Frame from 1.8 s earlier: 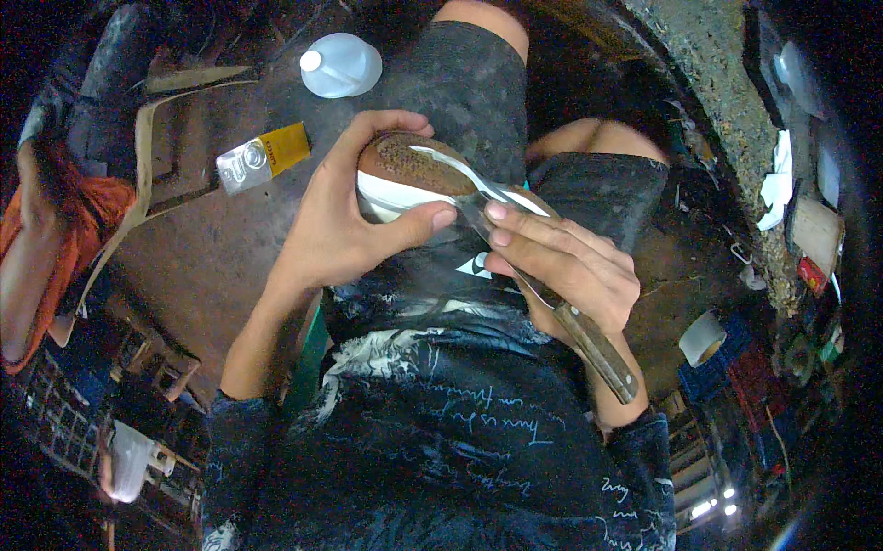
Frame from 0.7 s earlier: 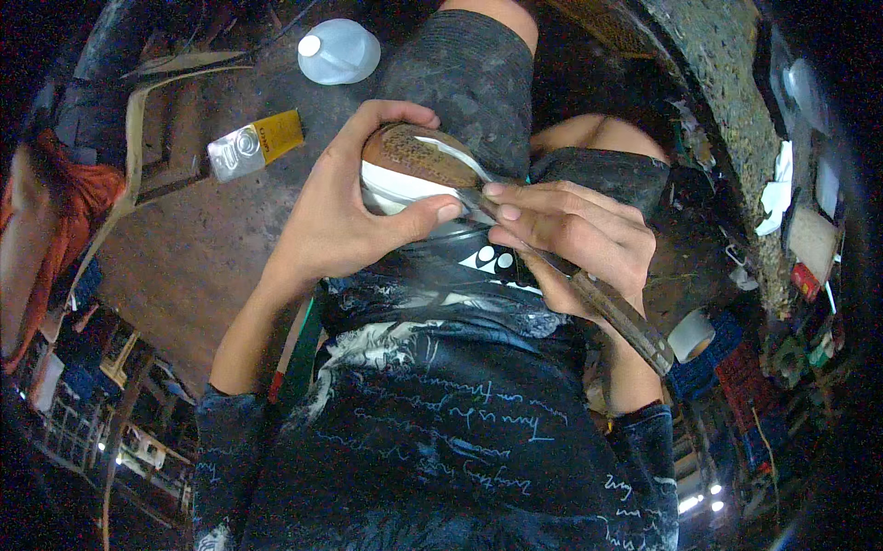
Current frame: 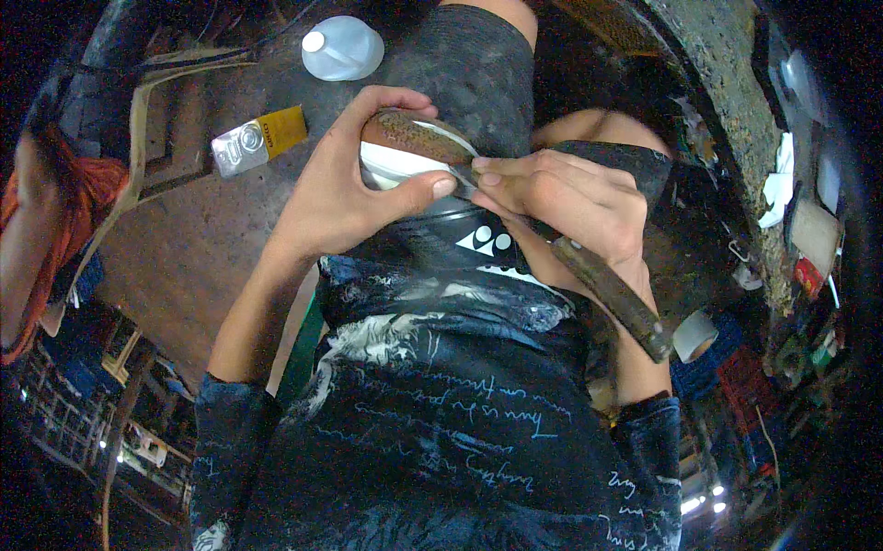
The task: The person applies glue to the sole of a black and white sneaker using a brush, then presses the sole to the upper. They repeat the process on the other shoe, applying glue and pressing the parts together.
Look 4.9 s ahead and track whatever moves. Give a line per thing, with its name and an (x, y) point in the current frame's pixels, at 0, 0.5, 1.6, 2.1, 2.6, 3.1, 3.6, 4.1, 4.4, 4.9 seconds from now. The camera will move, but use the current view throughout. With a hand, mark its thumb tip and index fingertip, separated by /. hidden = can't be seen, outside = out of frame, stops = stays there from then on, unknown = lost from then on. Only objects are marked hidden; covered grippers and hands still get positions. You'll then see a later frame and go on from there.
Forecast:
black and white sneaker with brown sole: (430, 172) (427, 166) (448, 202) (459, 221) (457, 225) (470, 223) (514, 196) (578, 207) (575, 210) (588, 281)
knife with wooden handle: (563, 251) (524, 280) (584, 252) (591, 255) (583, 261) (644, 263) (655, 348) (658, 311) (654, 315) (708, 317)
left hand: (448, 185)/(419, 105) (449, 176)/(419, 99) (434, 229)/(433, 114) (432, 247)/(446, 121) (427, 263)/(441, 124) (432, 262)/(429, 109) (512, 317)/(549, 336) (530, 310)/(588, 269) (457, 113)/(402, 28) (559, 270)/(612, 194)
right hand: (484, 201)/(494, 190) (484, 214)/(483, 205) (501, 248)/(508, 222) (513, 265)/(518, 241) (510, 262)/(517, 244) (563, 271)/(551, 234) (625, 259)/(588, 209) (597, 299)/(610, 235) (571, 300)/(613, 248) (653, 342)/(651, 264)

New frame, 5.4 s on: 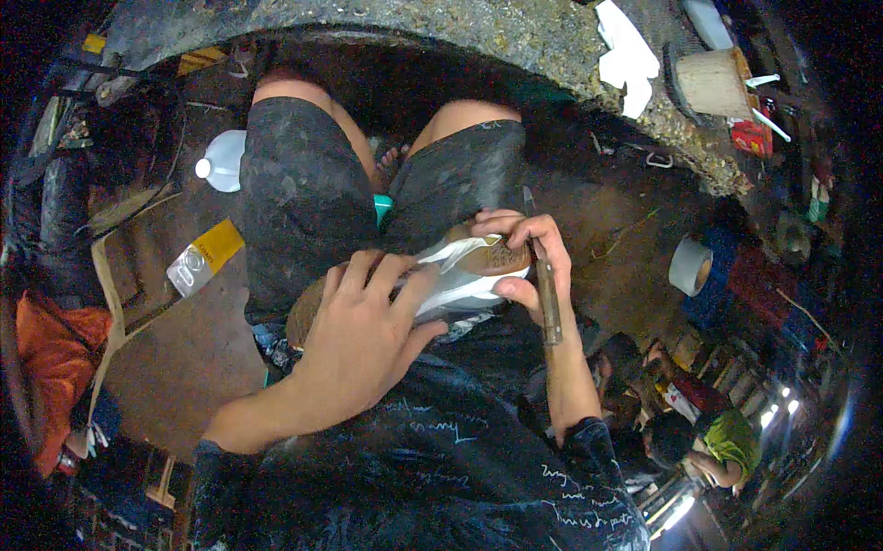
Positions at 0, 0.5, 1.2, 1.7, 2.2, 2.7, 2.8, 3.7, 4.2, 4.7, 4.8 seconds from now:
black and white sneaker with brown sole: (439, 278) (460, 245) (396, 345) (296, 338) (214, 332) (211, 309) (212, 312) (383, 307) (387, 329) stops
knife with wooden handle: (545, 282) (539, 233) (669, 339) (607, 226) outside outside stops
small glue bottle with long nozzle: outside outside outside outside outside outside outside (694, 238) (676, 312) stops
left hand: (433, 322)/(429, 272) (426, 237)/(430, 213) (300, 296)/(383, 221) (311, 359)/(297, 242) (177, 349)/(197, 241) (165, 322)/(198, 234) (175, 330)/(202, 237) (431, 362)/(437, 222) (437, 368)/(432, 239) stops
right hand: (493, 294)/(511, 242) (512, 201)/(500, 185) (718, 323)/(581, 244) (507, 89)/(480, 59) outside unknown

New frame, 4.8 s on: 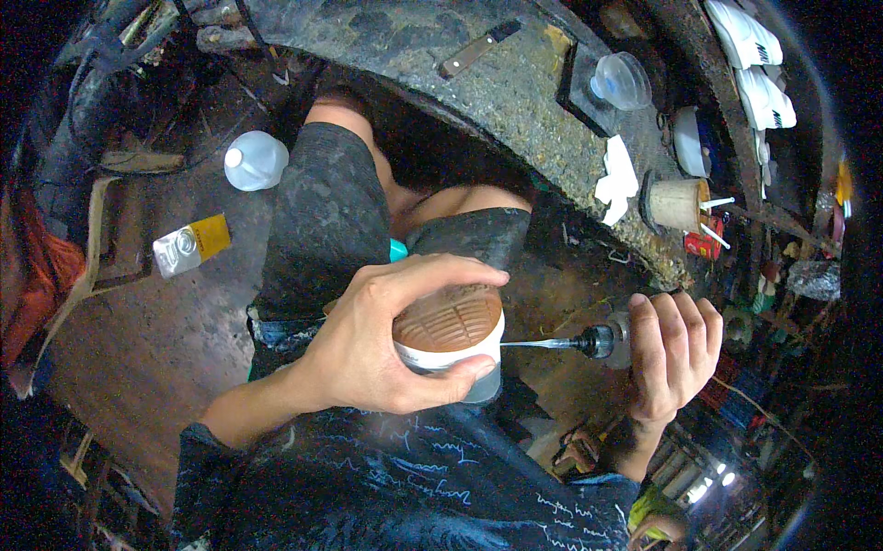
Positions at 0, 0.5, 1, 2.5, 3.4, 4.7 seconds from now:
black and white sneaker with brown sole: (448, 336) (448, 335) (448, 336) (455, 338) (455, 340) (431, 312)
knife with wooden handle: (477, 48) (477, 48) (477, 48) (477, 48) (477, 48) (566, 82)
small glue bottle with long nozzle: (620, 340) (619, 340) (621, 339) (612, 353) (619, 345) outside
left hand: (476, 365)/(499, 281) (474, 366)/(499, 279) (475, 366)/(500, 279) (483, 367)/(504, 285) (480, 370)/(503, 286) (448, 349)/(471, 257)
right hand: (624, 312)/(634, 295) (627, 322)/(638, 294) (629, 326)/(642, 289) (622, 325)/(630, 309) (623, 333)/(639, 303) (550, 84)/(555, 62)

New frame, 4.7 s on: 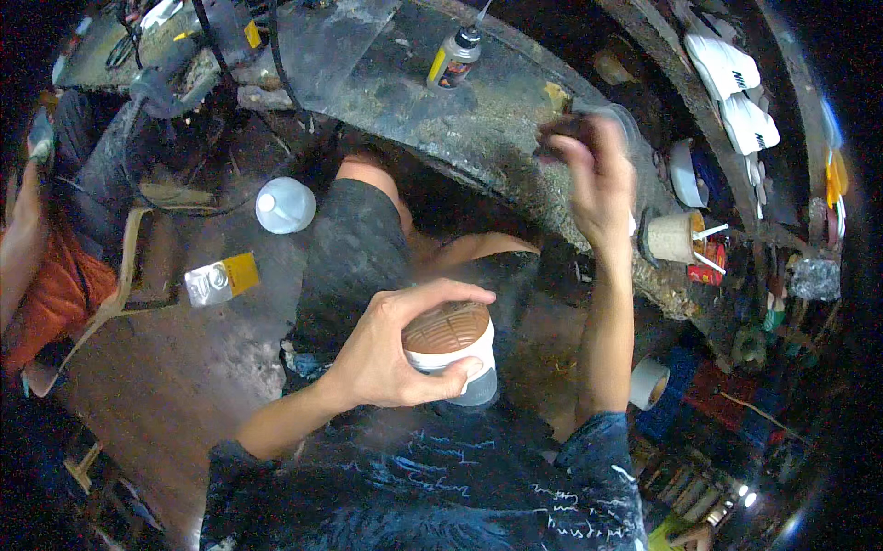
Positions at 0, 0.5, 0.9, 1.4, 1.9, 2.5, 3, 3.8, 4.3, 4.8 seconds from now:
black and white sneaker with brown sole: (450, 344) (469, 351) (471, 354) (462, 344) (457, 338) (459, 340) (461, 345) (472, 351) (474, 353) (467, 354)
knife with wooden handle: (559, 145) (603, 357) (603, 373) (574, 400) (554, 399) (546, 397) (548, 394) (543, 409) (537, 413) (528, 420)
left hand: (463, 375)/(483, 299) (490, 379)/(505, 307) (493, 382)/(507, 314) (483, 373)/(499, 304) (476, 367)/(494, 297) (478, 369)/(500, 297) (479, 375)/(504, 299) (479, 400)/(520, 302) (473, 400)/(520, 305) (474, 399)/(511, 314)
right hand: (548, 143)/(551, 123) (608, 393)/(622, 342) (547, 410)/(606, 361) (535, 374)/(568, 382) (530, 382)/(553, 383) (567, 395)/(505, 359) (578, 405)/(504, 367) (558, 411)/(506, 369) (549, 398)/(512, 378) (541, 408)/(516, 394)

